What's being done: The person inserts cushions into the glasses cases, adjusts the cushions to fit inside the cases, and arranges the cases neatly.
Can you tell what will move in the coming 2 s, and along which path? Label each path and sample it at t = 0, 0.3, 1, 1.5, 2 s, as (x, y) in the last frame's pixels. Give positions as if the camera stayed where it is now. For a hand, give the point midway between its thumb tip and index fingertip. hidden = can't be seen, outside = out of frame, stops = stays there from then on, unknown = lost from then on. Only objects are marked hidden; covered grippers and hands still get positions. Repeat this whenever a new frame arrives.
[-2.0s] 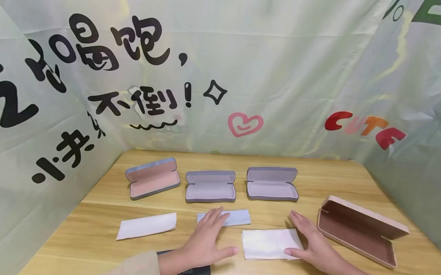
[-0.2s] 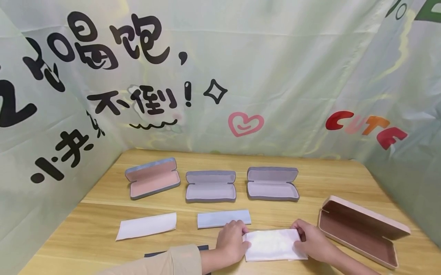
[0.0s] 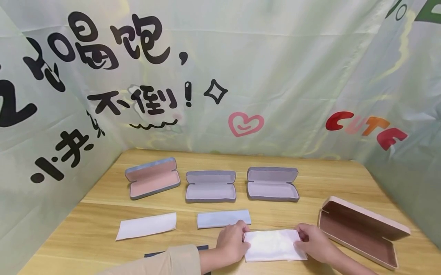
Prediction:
white folded cloth: (274, 245) (274, 246) (282, 232) (300, 222) (313, 219)
left hand: (253, 240) (253, 242) (258, 227) (277, 215) (290, 211)
right hand: (301, 244) (303, 245) (311, 236) (328, 231) (342, 229)

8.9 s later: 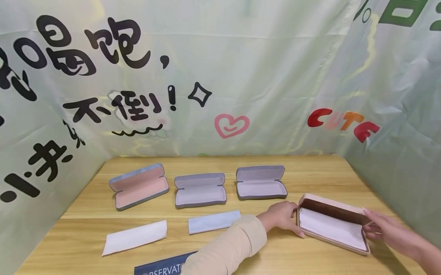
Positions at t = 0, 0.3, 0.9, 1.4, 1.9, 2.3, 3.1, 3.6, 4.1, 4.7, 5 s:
left hand: (306, 225) (306, 224) (306, 223) (305, 222) (305, 222) (305, 222) (306, 223) (306, 226) (308, 228) (298, 216) (292, 216)

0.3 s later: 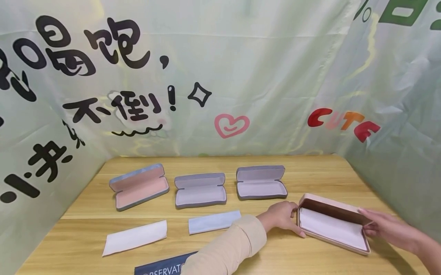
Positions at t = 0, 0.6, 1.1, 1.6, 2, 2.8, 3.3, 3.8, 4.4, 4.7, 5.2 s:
left hand: (306, 224) (306, 223) (306, 222) (306, 222) (306, 222) (306, 223) (306, 226) (308, 228) (298, 216) (292, 216) (279, 214)

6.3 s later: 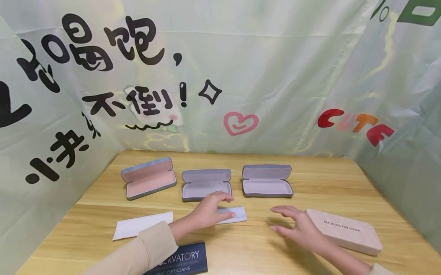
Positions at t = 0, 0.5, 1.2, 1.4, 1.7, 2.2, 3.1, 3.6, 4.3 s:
light blue folded cloth: (227, 215) (227, 215) (227, 215) (227, 215) (220, 215) (222, 213) (223, 212) (228, 204) (243, 196)
left hand: (238, 208) (219, 207) (203, 211) (202, 212) (202, 213) (204, 215) (205, 217) (209, 206) (225, 197)
right hand: (276, 219) (269, 211) (253, 204) (249, 205) (244, 208) (242, 212) (246, 216) (253, 208) (269, 198)

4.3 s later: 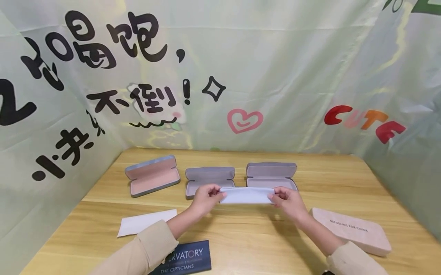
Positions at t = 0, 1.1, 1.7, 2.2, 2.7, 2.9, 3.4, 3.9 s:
light blue folded cloth: (247, 196) (271, 185) (274, 182) (274, 184) stops
left hand: (228, 195) (254, 183) (257, 181) (257, 183) (254, 183) (253, 182) (252, 182) (259, 189)
right hand: (274, 197) (297, 186) (299, 184) (299, 185) (297, 186) (297, 186) (297, 187) (296, 179)

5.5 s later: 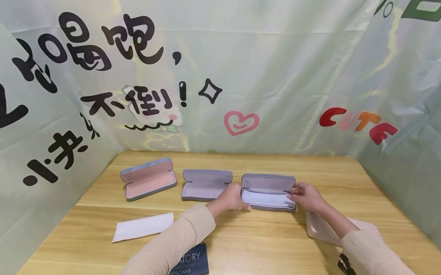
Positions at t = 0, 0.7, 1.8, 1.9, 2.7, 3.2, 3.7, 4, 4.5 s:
light blue folded cloth: (268, 199) (268, 203) (264, 211) (264, 212) (258, 218) (255, 221) stops
purple-gray glasses case: (269, 192) (268, 196) (265, 204) (265, 205) (259, 210) (256, 214) stops
left hand: (252, 206) (251, 210) (246, 212) (245, 212) (239, 216) (234, 220) stops
right hand: (295, 193) (294, 196) (293, 204) (293, 205) (288, 211) (286, 213) (285, 199) (279, 197) (273, 201)

